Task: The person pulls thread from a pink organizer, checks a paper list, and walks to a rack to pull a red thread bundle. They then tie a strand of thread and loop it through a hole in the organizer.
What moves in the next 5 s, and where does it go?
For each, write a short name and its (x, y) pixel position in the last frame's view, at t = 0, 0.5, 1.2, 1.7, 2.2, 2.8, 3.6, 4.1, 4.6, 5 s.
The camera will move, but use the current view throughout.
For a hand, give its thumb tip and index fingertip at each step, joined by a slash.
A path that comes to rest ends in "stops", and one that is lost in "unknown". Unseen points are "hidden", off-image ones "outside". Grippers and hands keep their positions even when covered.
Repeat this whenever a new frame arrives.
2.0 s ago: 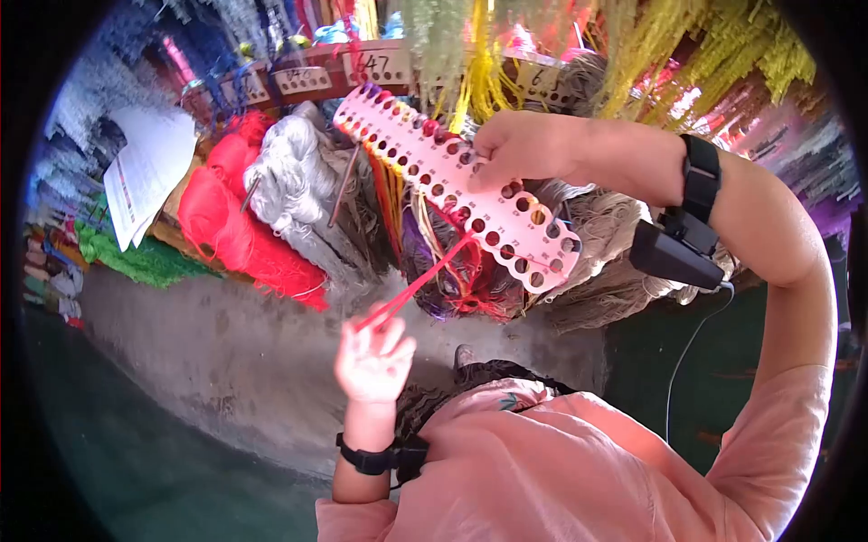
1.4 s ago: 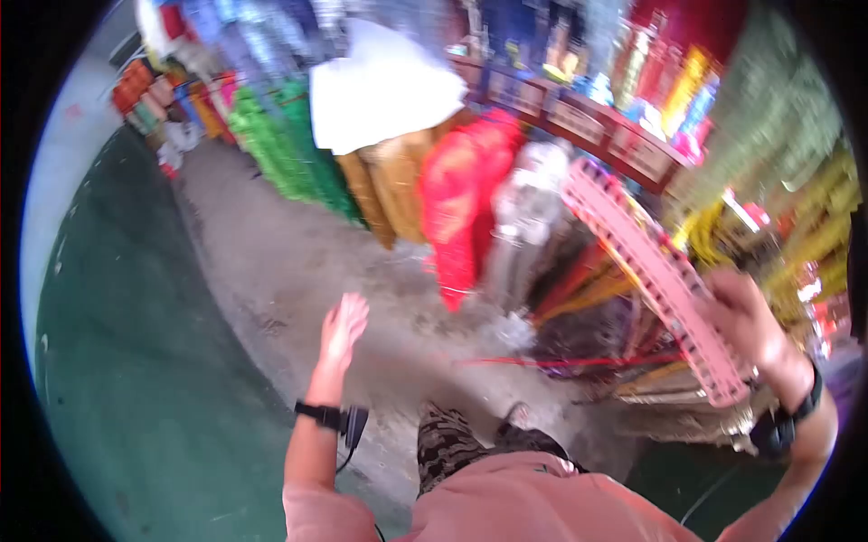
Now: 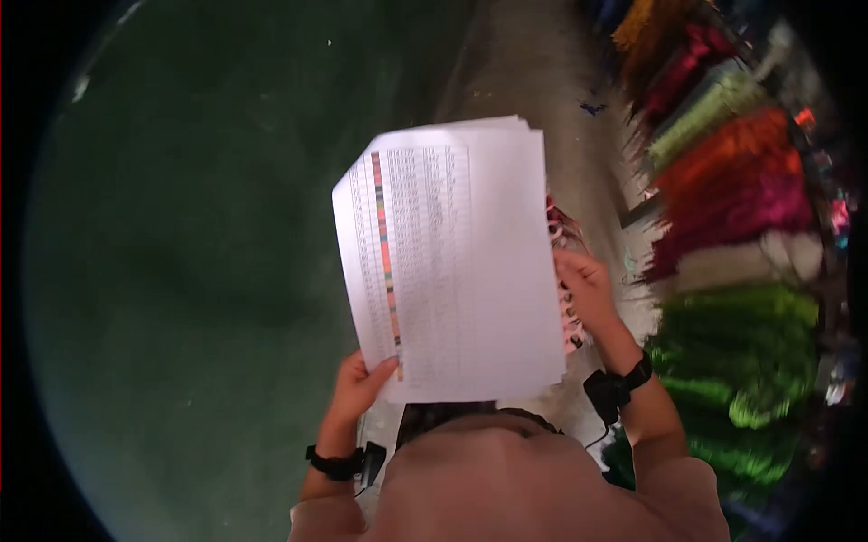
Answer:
pink thread organizer: (567, 291) (621, 47) (635, 17) (627, 12) (623, 7) (645, 21) (656, 32) (769, 100) hidden hidden
printed paper list: (454, 264) (546, 17) outside outside outside outside outside outside hidden hidden
left hand: (393, 362)/(397, 348) (505, 38)/(505, 37) outside outside outside outside outside unknown
right hand: (559, 263)/(544, 256) (590, 18)/(585, 21) outside outside outside outside outside (761, 40)/(754, 36) unknown

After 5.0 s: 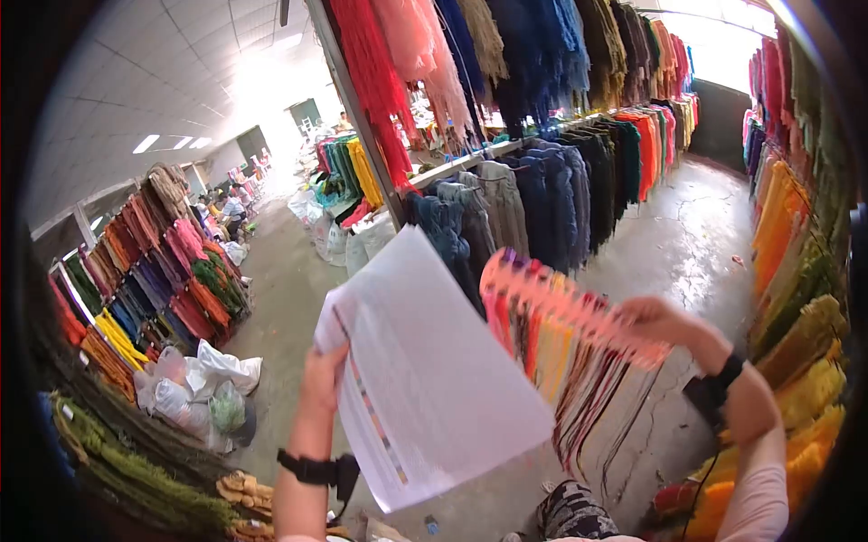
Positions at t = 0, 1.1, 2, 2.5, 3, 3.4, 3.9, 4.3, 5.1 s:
pink thread organizer: (572, 309) (440, 190) (441, 191) (441, 191) (441, 191) (441, 191) (441, 191) (441, 191) hidden
printed paper list: (427, 369) (415, 191) (415, 191) (415, 191) (415, 191) (415, 191) (415, 191) (415, 191) hidden
red thread bundle: hidden (358, 71) (353, 75) (346, 71) (419, 66) (387, 147) (370, 289) (436, 332) (516, 302)
left hand: (346, 344)/(345, 333) (368, 166)/(367, 167) (352, 63)/(340, 59) (351, 67)/(348, 66) (336, 108)/(342, 114) (370, 168)/(366, 165) (340, 271)/(343, 265) (388, 318)/(393, 315) (513, 283)/(516, 285)
right hand: (621, 332)/(607, 315) (450, 180)/(451, 179) (338, 41)/(335, 37) (324, 8)/(322, 5) outside (361, 130)/(370, 136) (381, 257)/(382, 268) (432, 308)/(427, 312) (524, 275)/(521, 280)

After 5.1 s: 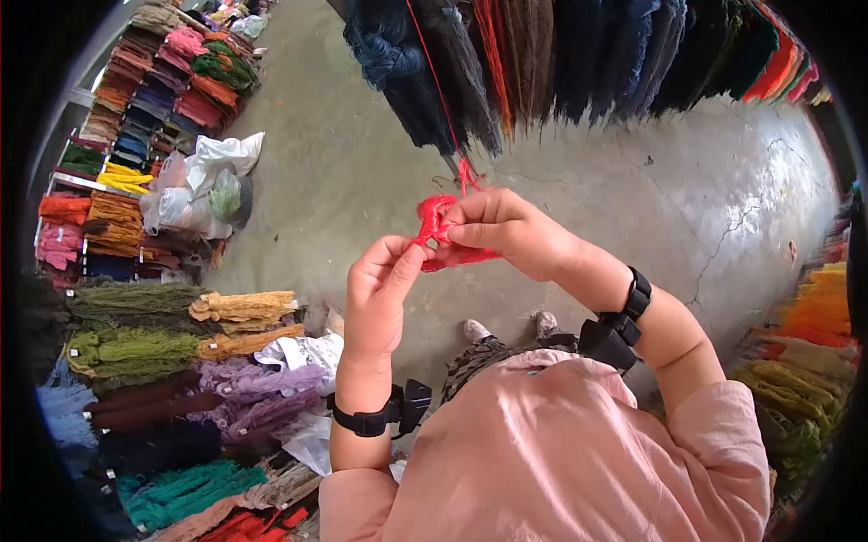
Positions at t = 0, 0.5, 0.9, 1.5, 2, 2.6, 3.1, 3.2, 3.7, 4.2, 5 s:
red thread bundle: (441, 237) (407, 247) (389, 260) (326, 242) (367, 313) (380, 305) (410, 300) (421, 298) (516, 278) (567, 253) (357, 297)
left hand: (417, 248)/(425, 248) (320, 250)/(331, 248) (360, 270)/(400, 277) (187, 232)/(194, 220) (304, 291)/(316, 280) (330, 297)/(374, 267) (401, 291)/(416, 278) (415, 286)/(433, 271) (525, 261)/(545, 254) (587, 229)/(599, 231) (344, 260)/(346, 263)
right hand: (452, 234)/(441, 243) (485, 237)/(483, 246) (375, 278)/(386, 291) (366, 262)/(380, 274) (383, 326)/(386, 322) (381, 293)/(378, 303) (442, 281)/(437, 296) (459, 282)/(453, 293) (578, 260)/(571, 261) (628, 231)/(625, 232) (673, 64)/(670, 61)

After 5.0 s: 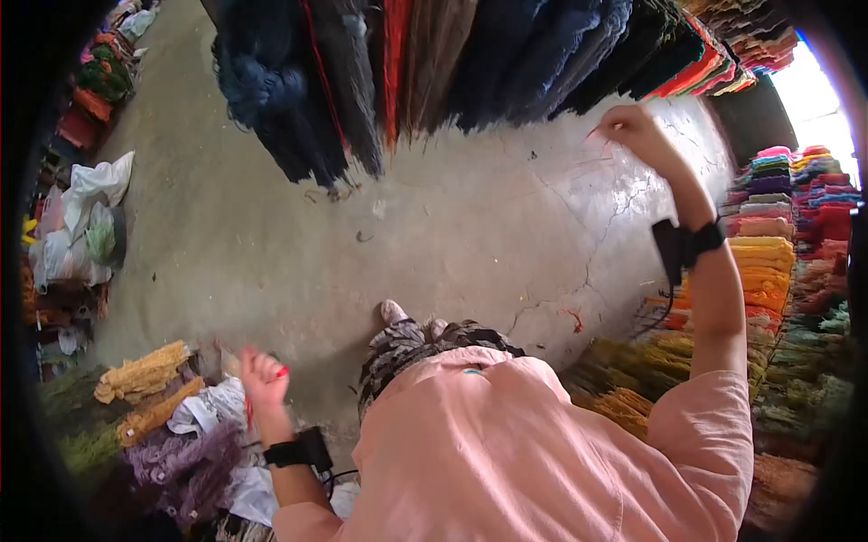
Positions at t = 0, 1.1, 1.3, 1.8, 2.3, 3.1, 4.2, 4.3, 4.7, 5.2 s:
red thread bundle: (264, 382) (418, 68) (474, 38) outside outside outside outside outside outside (429, 123)
red thread strand: (594, 138) (511, 48) (533, 22) outside outside outside outside outside outside (389, 61)
left hand: (242, 350)/(246, 355) (476, 46)/(474, 49) (520, 21)/(519, 23) outside outside outside outside outside outside (370, 149)/(386, 149)
right hand: (610, 128)/(607, 123) (514, 59)/(501, 41) (558, 30)/(548, 7) outside outside outside outside outside outside outside

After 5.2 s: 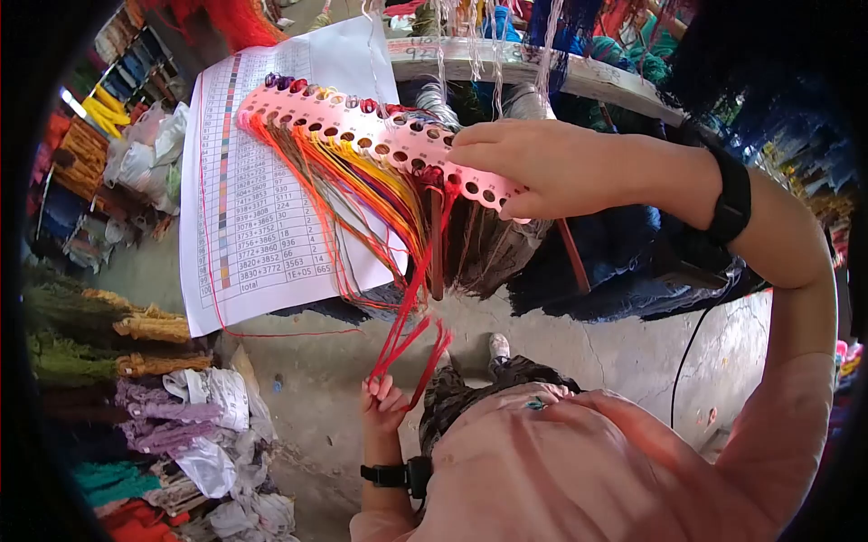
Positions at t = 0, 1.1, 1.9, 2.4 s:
red thread bundle: (423, 373) (450, 483) (479, 509) (463, 538)
left hand: (359, 381)/(370, 390) (410, 464)/(400, 461) (464, 481)/(483, 477) outside
right hand: (514, 203)/(465, 158) (496, 492)/(490, 485) (499, 510)/(490, 506) (528, 474)/(506, 452)

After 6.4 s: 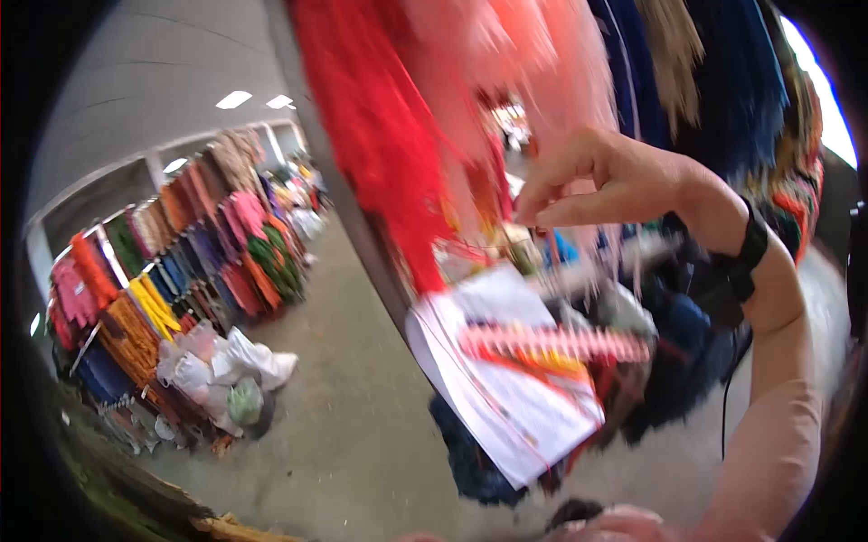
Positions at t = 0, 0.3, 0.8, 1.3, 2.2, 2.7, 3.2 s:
pink thread organizer: (553, 343) (553, 343) (566, 334) (656, 285) (717, 484) outside outside
red thread strand: hidden hidden hidden (740, 355) (796, 455) (759, 500) (774, 501)

